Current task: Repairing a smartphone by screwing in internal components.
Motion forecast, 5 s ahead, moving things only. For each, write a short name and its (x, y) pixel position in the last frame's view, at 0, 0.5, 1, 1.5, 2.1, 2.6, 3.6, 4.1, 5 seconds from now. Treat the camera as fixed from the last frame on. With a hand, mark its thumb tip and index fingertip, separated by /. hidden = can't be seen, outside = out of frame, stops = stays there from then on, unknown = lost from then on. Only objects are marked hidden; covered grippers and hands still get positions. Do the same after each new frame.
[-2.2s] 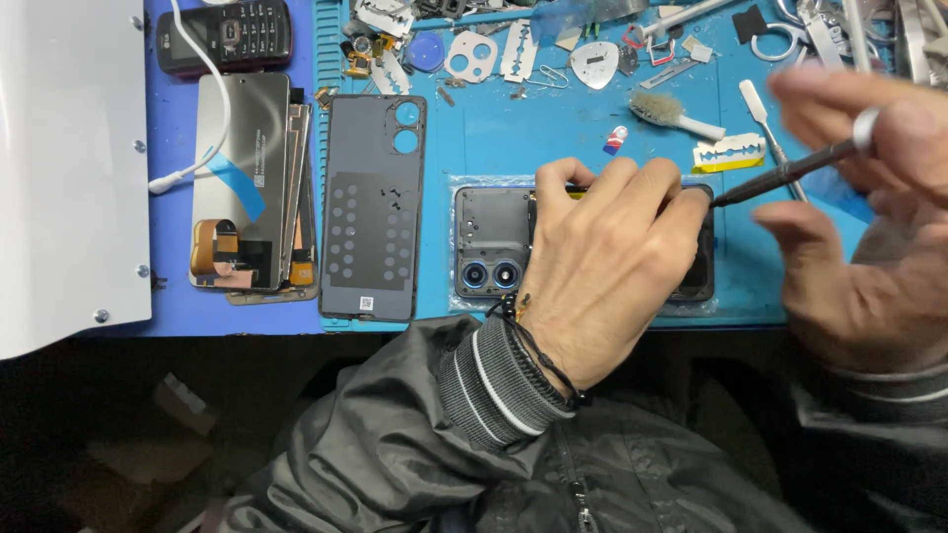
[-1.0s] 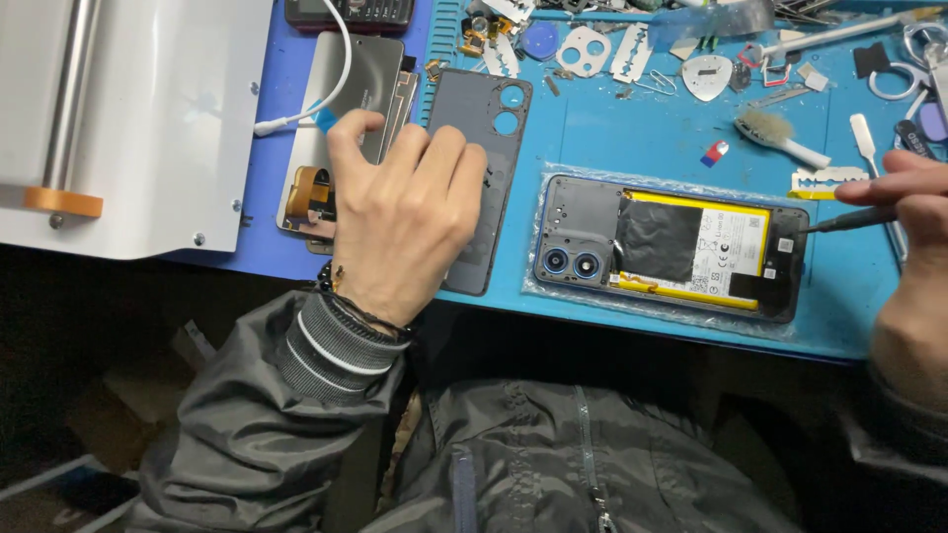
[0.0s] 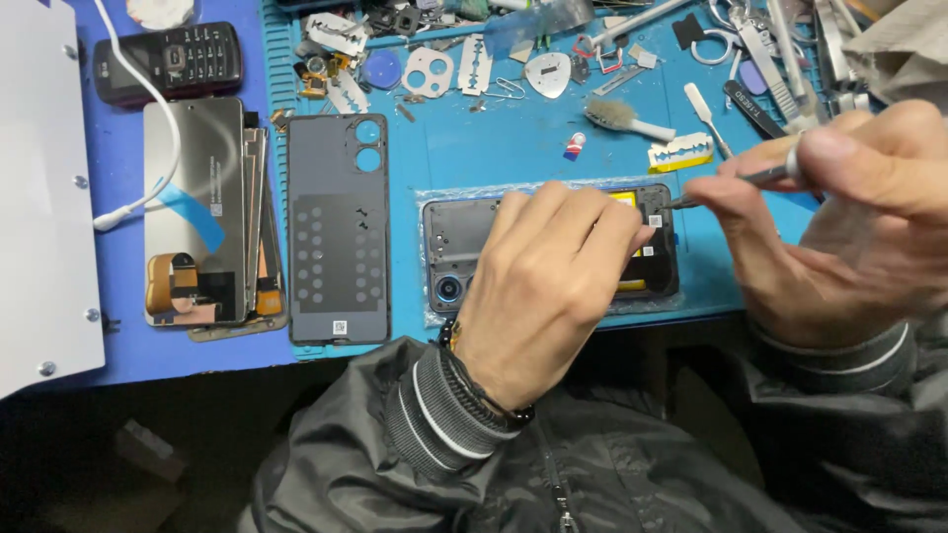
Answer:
black precision screwdriver: (752, 181) (742, 154) (766, 166) (840, 189) (835, 185) (790, 150) (773, 144) (772, 152) (763, 147)
tiny black screw: hidden hidden hidden (673, 216) (691, 197) (682, 193) (667, 187) stops
left hand: (639, 234)/(635, 227) (598, 253)/(606, 235) (587, 249)/(603, 221) (649, 227)/(667, 203) (670, 214)/(686, 186) (697, 231)/(670, 187) (611, 303)/(587, 184) (609, 302)/(586, 186) (610, 295)/(582, 190)
right hand: (711, 166)/(839, 129) (721, 164)/(826, 100) (716, 175)/(856, 82) (797, 173)/(844, 152) (749, 162)/(808, 167) (738, 146)/(885, 61) (730, 130)/(824, 61) (773, 153)/(801, 113) (707, 149)/(826, 73)

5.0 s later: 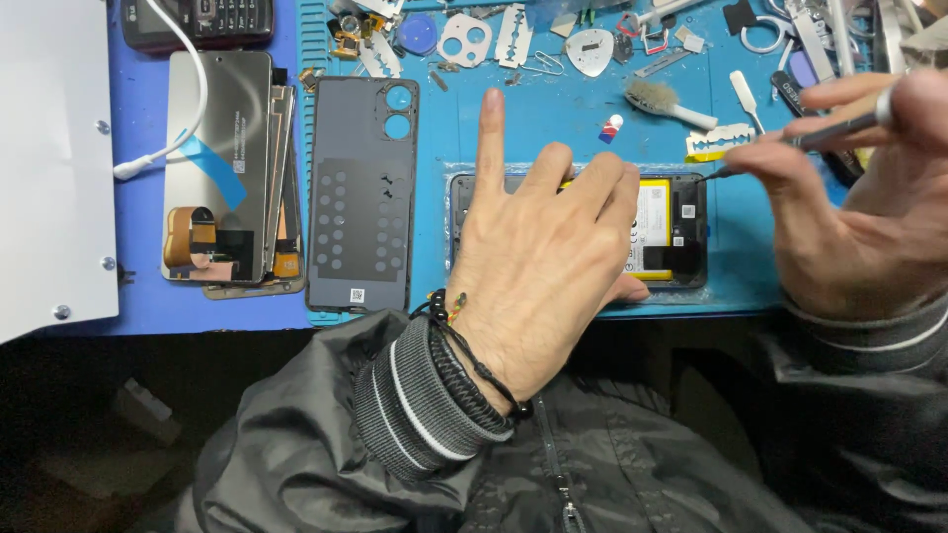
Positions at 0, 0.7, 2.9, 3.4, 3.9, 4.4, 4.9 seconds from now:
black precision screwdriver: (807, 142) (809, 126) hidden (794, 161) (868, 166) (848, 171) (825, 144)
left hand: (631, 286)/(614, 176) (633, 285)/(613, 174) (320, 169)/(332, 202) (324, 173)/(317, 160) (690, 193)/(699, 179) (708, 195)/(707, 186) (709, 223)/(688, 190)
right hand: (744, 143)/(888, 67) (768, 137)/(797, 87) unknown

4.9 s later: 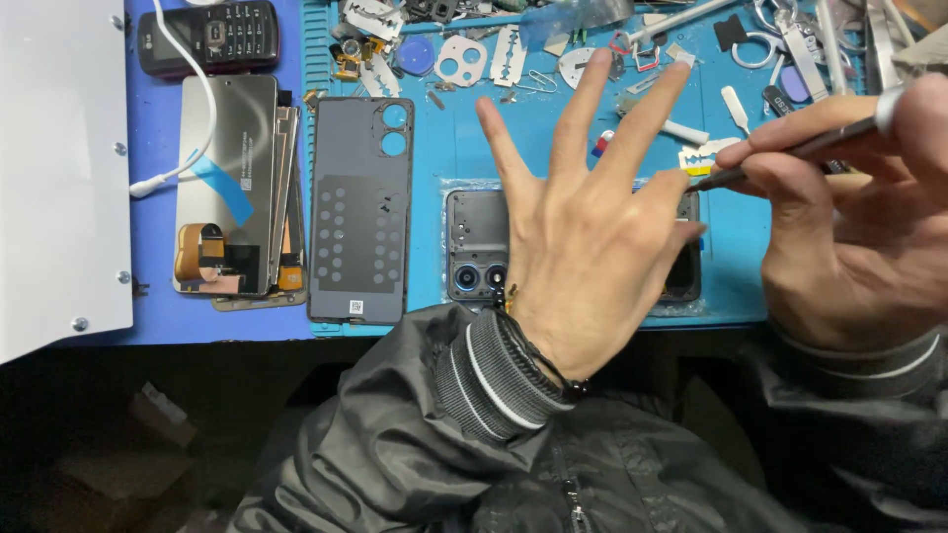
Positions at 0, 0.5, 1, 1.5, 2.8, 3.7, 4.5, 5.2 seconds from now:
black precision screwdriver: (803, 150) (778, 150) (773, 140) (768, 158) (792, 166) (782, 147) (785, 160) (784, 169)
tiny black screw: (689, 196) (684, 194) (678, 192) (669, 194) (676, 194) (679, 191) hidden hidden
left hand: (695, 227)/(673, 195) (702, 258)/(669, 201) (693, 283)/(659, 191) (636, 305)/(597, 189) (637, 297)/(596, 203) (638, 297)/(598, 201) (349, 210)/(332, 205) (328, 181)/(329, 197)
right hand: (768, 143)/(887, 64) (740, 145)/(875, 66) (757, 143)/(869, 75) (758, 137)/(826, 92) (732, 160)/(797, 115) (740, 149)/(763, 132) (828, 161)/(788, 137) (837, 166)/(792, 143)

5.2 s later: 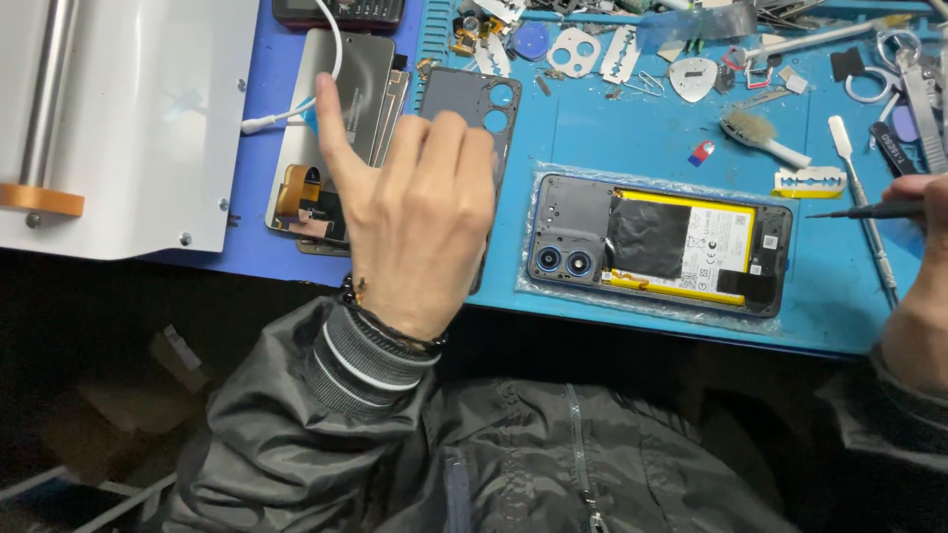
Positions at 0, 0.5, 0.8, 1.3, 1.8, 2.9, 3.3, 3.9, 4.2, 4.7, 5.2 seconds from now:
black precision screwdriver: (892, 210) (944, 266) outside outside (937, 240) (890, 245) (902, 278) (898, 249) (905, 245) (894, 228) (892, 232)
tiny black screw: hidden hidden (823, 261) (815, 256) hidden (766, 256) (764, 260) (775, 252) (773, 254) (784, 254) (775, 250)
left hand: (469, 140)/(470, 153) (764, 238)/(783, 229) (801, 257)/(819, 240) (805, 229)/(811, 227) (780, 238)/(759, 258) (718, 308)/(716, 182) (706, 305)/(683, 220) (715, 296)/(693, 216) (711, 298)/(689, 217) (721, 301)/(695, 217) (722, 299)/(710, 188)
right hand: outside/(901, 188) outside outside (935, 236)/(923, 272) (873, 223)/outside (844, 253)/(889, 215) (814, 260)/(817, 275) (819, 230)/(898, 221) (827, 230)/outside (852, 227)/(945, 173) (847, 229)/(850, 236)

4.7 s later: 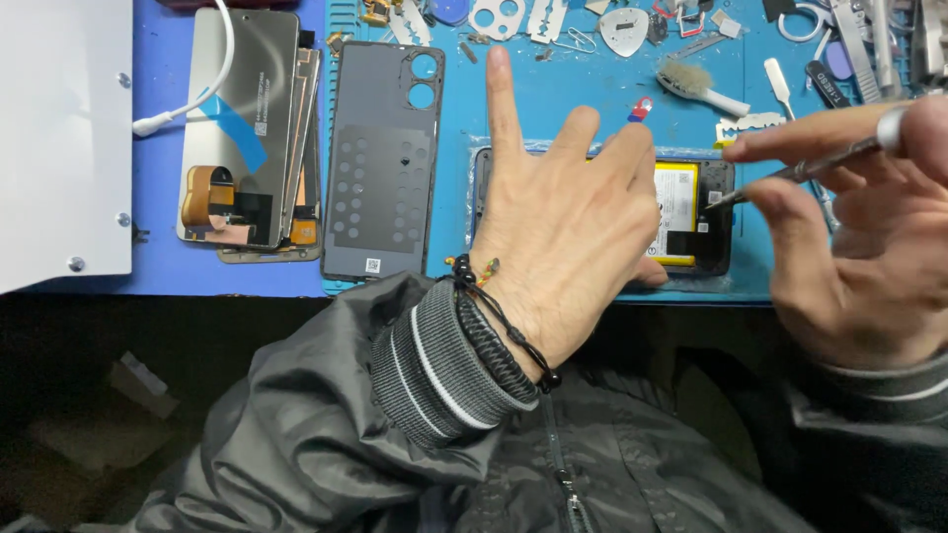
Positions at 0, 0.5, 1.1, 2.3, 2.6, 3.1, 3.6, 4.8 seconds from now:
black precision screwdriver: (807, 169) (808, 172) (781, 182) (842, 204) (866, 225) (863, 230) (850, 258) (830, 288)
tiny black screw: hidden hidden hidden hidden (743, 219) (746, 233) hidden (709, 273)
left hand: (654, 263)/(617, 181) (654, 262)/(624, 148) (353, 174)/(349, 175) (649, 206)/(650, 212) (722, 219)/(730, 218) (755, 229)/(747, 219) (741, 266)/(719, 263) (663, 276)/(654, 156)
right hand: (769, 172)/(848, 105) (768, 174)/(770, 181) (808, 187)/(791, 153) (851, 183)/(829, 207) (864, 213)/(835, 245) (841, 210)/(831, 224) (797, 238)/(779, 264) (780, 283)/(793, 267)

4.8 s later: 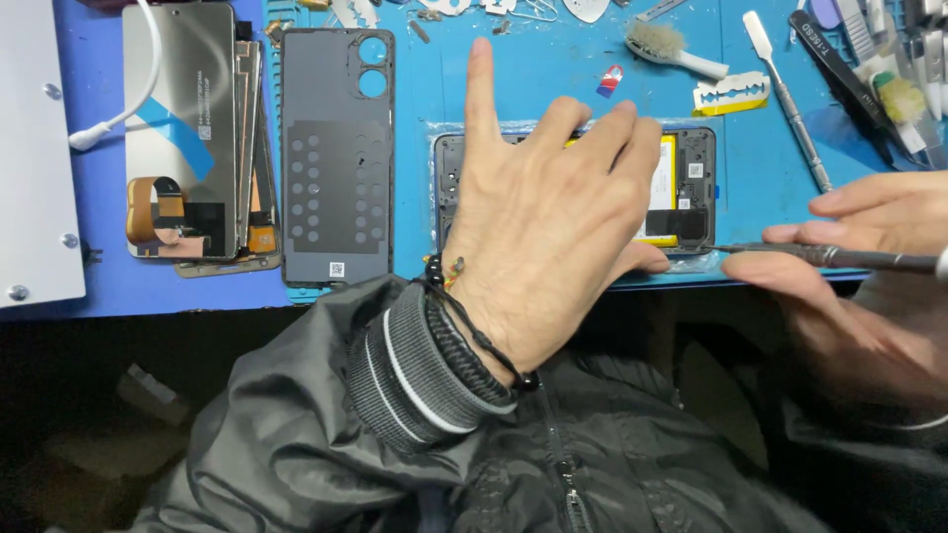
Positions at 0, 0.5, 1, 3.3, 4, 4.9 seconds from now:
black precision screwdriver: (837, 256) (821, 234) (836, 217) (819, 203) (847, 217) (849, 206)
left hand: (655, 255)/(636, 128) (653, 244)/(629, 154) (658, 243)/(634, 147) (341, 175)/(351, 202) (658, 186)/(667, 192) (727, 223)/(721, 216)
right hand: (784, 253)/(796, 236) (764, 231)/(761, 228) (773, 237)/(800, 167) (835, 190)/(824, 180) (937, 172)/(842, 195) (844, 195)/(822, 203)

